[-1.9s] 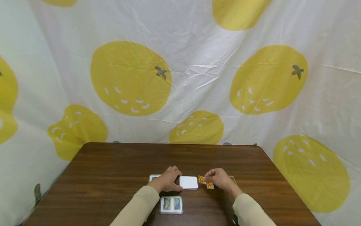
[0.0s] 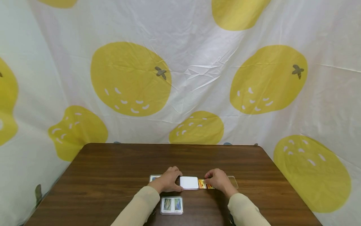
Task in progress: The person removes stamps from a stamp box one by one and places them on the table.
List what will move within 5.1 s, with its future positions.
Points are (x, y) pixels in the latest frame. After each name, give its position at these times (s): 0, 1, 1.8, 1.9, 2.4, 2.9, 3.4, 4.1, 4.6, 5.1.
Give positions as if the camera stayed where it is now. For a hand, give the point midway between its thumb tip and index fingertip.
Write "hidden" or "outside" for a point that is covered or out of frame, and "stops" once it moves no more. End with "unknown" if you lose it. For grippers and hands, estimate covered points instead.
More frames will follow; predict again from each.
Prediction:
clear plastic box lid: (231, 181) (231, 181) (231, 181) (231, 181) (231, 181) (231, 181) (227, 182) (227, 182) (227, 181) (221, 175)
right hand: (205, 176) (209, 173) (216, 169) (219, 169) (229, 172) (229, 176) (229, 179) (229, 179) (229, 178) (222, 173)

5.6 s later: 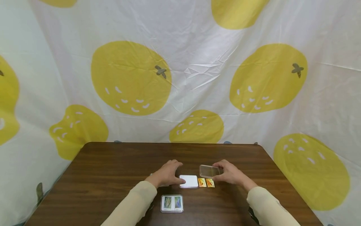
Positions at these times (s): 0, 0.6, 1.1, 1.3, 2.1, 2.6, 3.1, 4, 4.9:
clear plastic box lid: (210, 171) (197, 173) (192, 174) (192, 174) (189, 177) (189, 179) stops
left hand: (186, 169) (190, 170) (189, 171) (188, 171) (185, 174) (184, 176) stops
right hand: (213, 169) (201, 171) (197, 172) (196, 172) (195, 174) (195, 175) stops

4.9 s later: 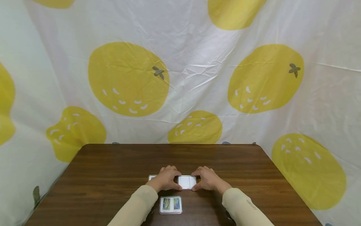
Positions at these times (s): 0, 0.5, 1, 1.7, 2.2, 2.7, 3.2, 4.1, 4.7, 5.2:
left hand: (184, 178) (184, 178) (184, 178) (179, 173) (177, 172) (172, 174) (169, 179) (165, 195) (165, 199) (167, 199)
right hand: (193, 179) (193, 179) (193, 178) (193, 172) (193, 174) (193, 178) (190, 182) (181, 195) (178, 197) (178, 198)

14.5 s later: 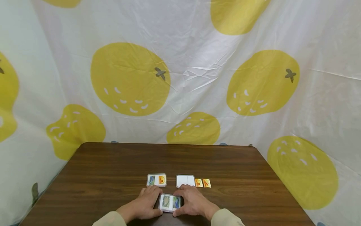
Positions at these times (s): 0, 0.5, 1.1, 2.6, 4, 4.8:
clear plastic box lid: (170, 203) (170, 203) (171, 202) (169, 204) (187, 201) (213, 201)
right hand: (175, 200) (175, 200) (176, 198) (174, 200) (191, 197) (214, 196)

